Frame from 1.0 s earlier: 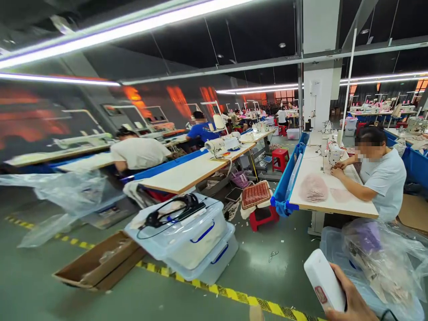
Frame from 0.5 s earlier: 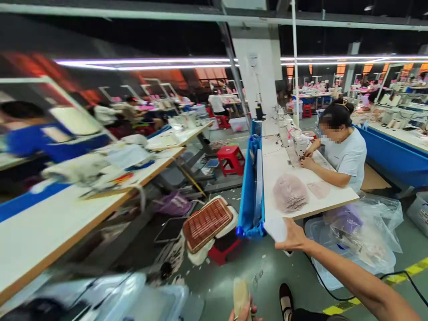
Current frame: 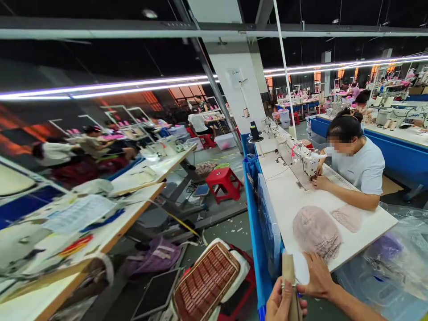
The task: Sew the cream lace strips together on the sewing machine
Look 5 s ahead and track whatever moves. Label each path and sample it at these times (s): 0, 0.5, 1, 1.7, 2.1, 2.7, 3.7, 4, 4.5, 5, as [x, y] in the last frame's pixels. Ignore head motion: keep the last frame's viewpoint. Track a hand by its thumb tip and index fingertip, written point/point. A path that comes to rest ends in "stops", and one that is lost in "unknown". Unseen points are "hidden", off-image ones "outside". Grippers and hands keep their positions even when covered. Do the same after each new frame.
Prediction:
beige and cream mesh fabric bundle: hidden [286, 248] [288, 234] [284, 242] [300, 243] [285, 265] [285, 262] [286, 262] [289, 257] [287, 268]
right hand: [302, 287]/[300, 256] [300, 252]/[303, 240] [282, 232]/[280, 229] [278, 241]/[280, 235] [292, 245]/[295, 244] [289, 252]/[288, 256] [291, 256]/[294, 265] [292, 254]/[293, 256] [295, 257]/[291, 254] [296, 260]/[296, 256]

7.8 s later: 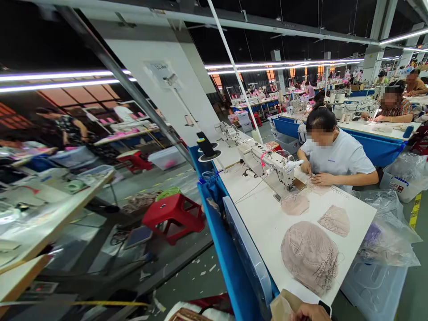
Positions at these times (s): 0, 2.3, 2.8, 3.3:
beige and cream mesh fabric bundle: hidden hidden [287, 300] [294, 307]

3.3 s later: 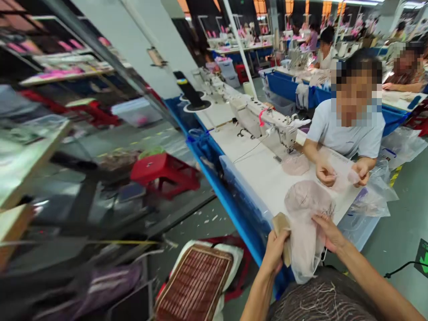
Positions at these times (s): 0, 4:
beige and cream mesh fabric bundle: [299, 241] [277, 266]
left hand: [291, 227]/[288, 230] [280, 253]/[279, 256]
right hand: [309, 217]/[305, 218] [340, 202]/[337, 196]

